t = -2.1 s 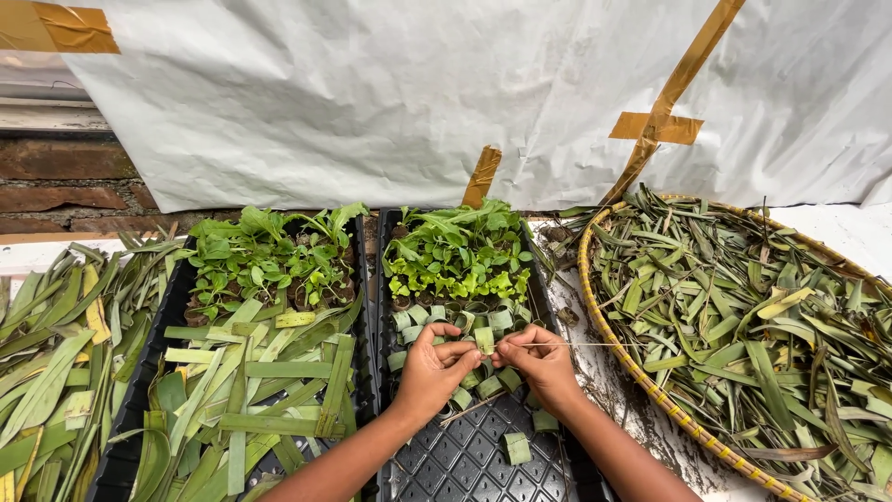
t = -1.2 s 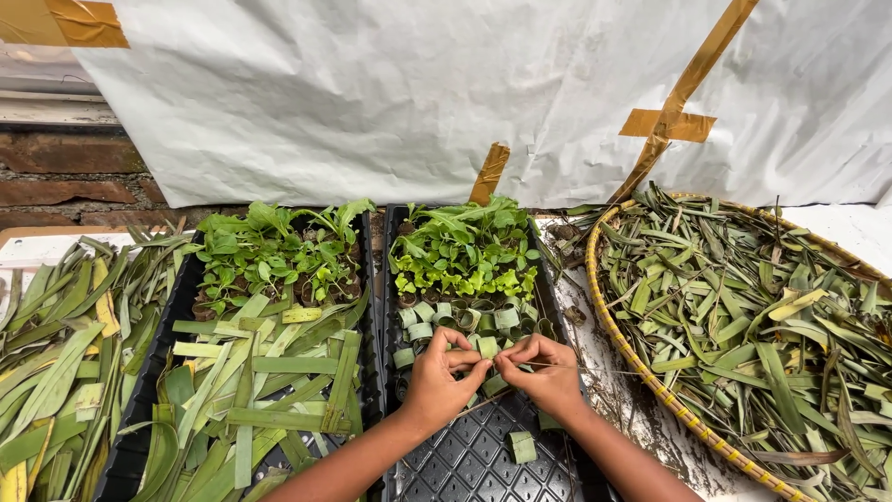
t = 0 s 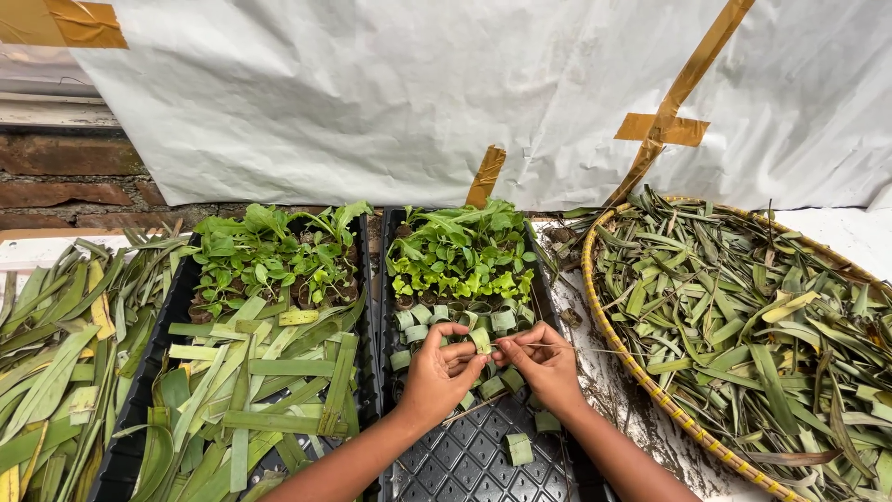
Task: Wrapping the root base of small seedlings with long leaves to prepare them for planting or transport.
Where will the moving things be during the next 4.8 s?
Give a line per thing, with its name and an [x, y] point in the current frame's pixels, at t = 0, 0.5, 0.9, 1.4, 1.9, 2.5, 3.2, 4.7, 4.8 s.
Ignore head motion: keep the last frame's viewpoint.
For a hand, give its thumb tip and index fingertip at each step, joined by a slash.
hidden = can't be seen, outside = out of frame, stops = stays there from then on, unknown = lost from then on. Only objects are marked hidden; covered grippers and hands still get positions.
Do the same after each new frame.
yellow-green leaf ring: [481, 340] [483, 344] [482, 345] [481, 349] [441, 363] stops
thin stick: [563, 346] [548, 319] [545, 300] [538, 321] [524, 310] [514, 300] [528, 398] hidden hidden
olive-green leaf strip: hidden hidden hidden hidden hidden hidden [459, 351] [486, 357] [492, 362]
left hand: [486, 363]/[470, 337] [481, 357]/[468, 337] [478, 356]/[465, 338] [477, 351]/[472, 338] [425, 316]/[405, 286] [328, 362]/[340, 314] [449, 325]/[446, 307] [484, 363]/[491, 351] [490, 368]/[493, 351]
right hand: [505, 349]/[516, 349] [506, 346]/[505, 334] [510, 345]/[508, 344] [485, 366]/[482, 337] [504, 340]/[504, 344] [503, 342]/[504, 347] [488, 387]/[491, 366] [489, 361]/[501, 381] [492, 359]/[510, 381]

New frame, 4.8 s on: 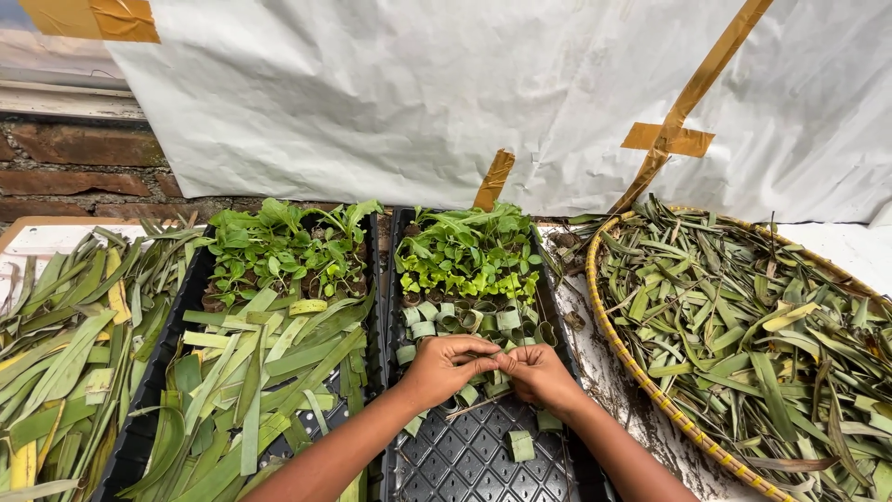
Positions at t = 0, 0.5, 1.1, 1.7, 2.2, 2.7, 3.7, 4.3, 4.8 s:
thin stick: hidden hidden hidden [527, 330] [526, 335] [523, 334] [477, 352] hidden hidden
olive-green leaf strip: [498, 360] [492, 364] [439, 364] hidden hidden hidden hidden hidden hidden
grey-green leaf strip: hidden hidden hidden hidden hidden [343, 310] [468, 380] [488, 349] [495, 345]
left hand: [496, 365]/[499, 349] [487, 352]/[487, 339] [457, 335]/[467, 312] [348, 345]/[337, 319] [343, 349]/[348, 306] [345, 324]/[345, 290] [487, 366]/[491, 375] [493, 365]/[485, 319] [490, 367]/[492, 324]
right hand: [497, 357]/[515, 379] [493, 362]/[517, 383] [503, 349]/[498, 349] [502, 351]/[496, 353] [502, 350]/[496, 355] [501, 352]/[497, 356] [504, 357]/[497, 341] [498, 351]/[499, 367] [504, 348]/[525, 370]

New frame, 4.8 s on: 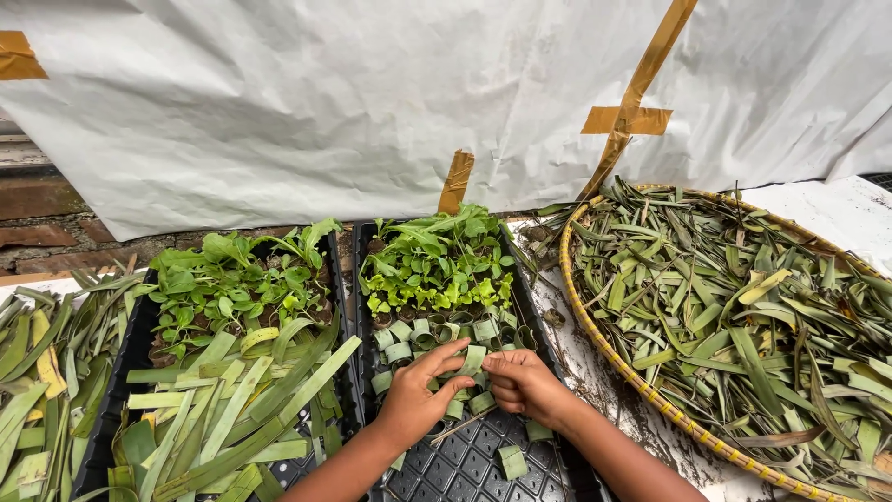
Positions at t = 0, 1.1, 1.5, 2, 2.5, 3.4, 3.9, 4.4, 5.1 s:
left hand: [469, 386]/[467, 339] [469, 376]/[456, 328] [466, 375]/[451, 331] [468, 378]/[458, 341] [467, 373]/[457, 343] [456, 361]/[436, 341] [449, 356]/[432, 340] [469, 376]/[453, 344] [455, 365]/[449, 344]
right hand: [483, 362]/[507, 383] [480, 371]/[475, 369] [469, 387]/[463, 378] [480, 369]/[472, 370] [473, 378]/[474, 375] [473, 376]/[477, 371] [473, 378]/[480, 368] [478, 376]/[477, 375] [510, 339]/[486, 365]

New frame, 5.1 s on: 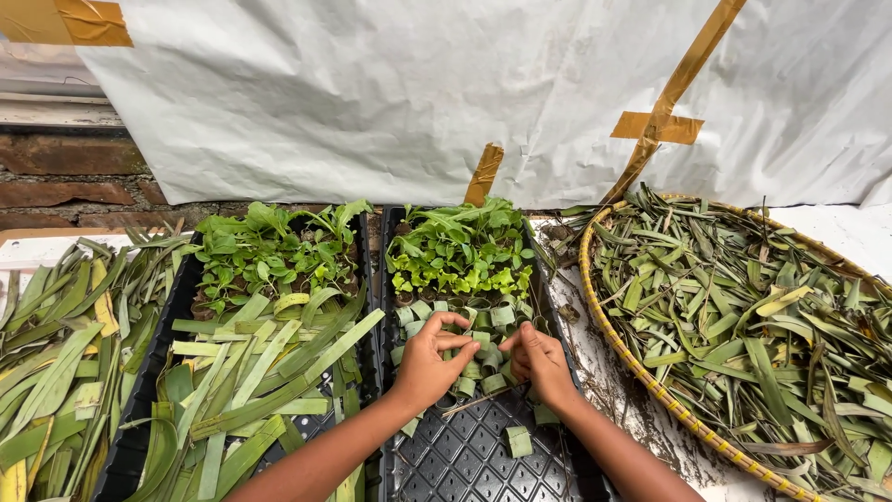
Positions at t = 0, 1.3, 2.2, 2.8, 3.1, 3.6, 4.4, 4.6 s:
thin stick: [525, 321] [525, 343] [526, 346] [506, 383] [502, 386] [532, 329] [524, 351] [525, 347]
right hand: [526, 326]/[501, 350] [499, 359]/[506, 354] [491, 358]/[485, 336] [496, 359]/[488, 344] [497, 357]/[488, 342] [500, 341]/[495, 344] [486, 361]/[480, 355] [484, 364]/[481, 351]

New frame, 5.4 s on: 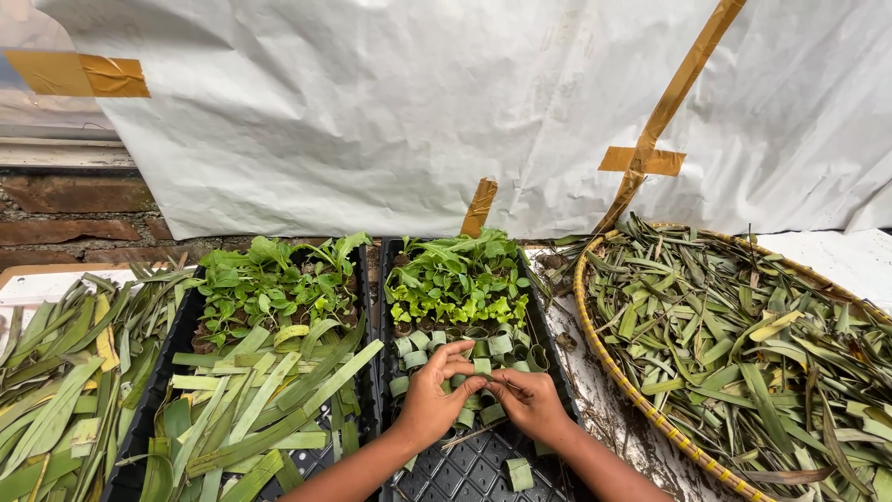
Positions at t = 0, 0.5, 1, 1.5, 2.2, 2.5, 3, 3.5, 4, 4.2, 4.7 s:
thin stick: [525, 362] [528, 353] [535, 343] hidden hidden hidden hidden hidden [469, 339] [482, 321] [497, 327]
grey-green leaf strip: [481, 368] [485, 375] [486, 380] [478, 372] [476, 368] [477, 368] [481, 378] [483, 378] [425, 317] [420, 320] [441, 338]
left hand: [482, 382]/[472, 345] [486, 390]/[479, 369] [488, 395]/[480, 373] [483, 381]/[462, 346] [479, 378]/[479, 354] [480, 379]/[478, 354] [478, 372]/[476, 351] [478, 374]/[475, 350] [419, 317]/[420, 301] [417, 314]/[419, 303] [439, 333]/[445, 324]
right hand: [486, 388]/[481, 382] [494, 381]/[491, 376] [491, 380]/[491, 390] [517, 359]/[505, 386] [495, 383]/[498, 380] [495, 386]/[498, 383] [504, 377]/[494, 366] [489, 390]/[481, 365] [501, 373]/[485, 382] [529, 354]/[526, 342] [560, 334]/[572, 323]

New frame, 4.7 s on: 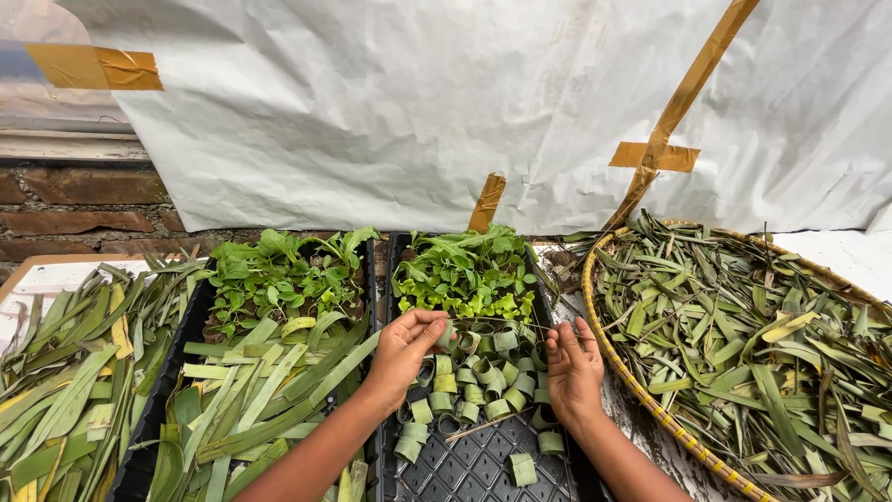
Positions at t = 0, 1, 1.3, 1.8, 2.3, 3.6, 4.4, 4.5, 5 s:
grey-green leaf strip: [445, 332] [476, 383] [479, 384] [490, 390] [484, 380] [472, 373] [489, 382] [484, 380] [476, 372]
thin greenish stick: hidden hidden hidden hidden hidden hidden [490, 352] [485, 343] [526, 334]
left hand: [443, 327]/[449, 318] [476, 360]/[493, 354] [481, 363]/[488, 355] [488, 372]/[499, 364] [486, 375]/[491, 368] [472, 365]/[475, 359] [491, 378]/[491, 356] [489, 377]/[487, 356] [476, 364]/[466, 343]
right hand: [565, 330]/[578, 319] [653, 293]/[664, 270] [556, 351]/[554, 333] [591, 380]/[569, 345] [604, 388]/[591, 386] [588, 379]/[592, 394] [490, 415]/[494, 425] [490, 415]/[492, 424] [514, 392]/[508, 387]

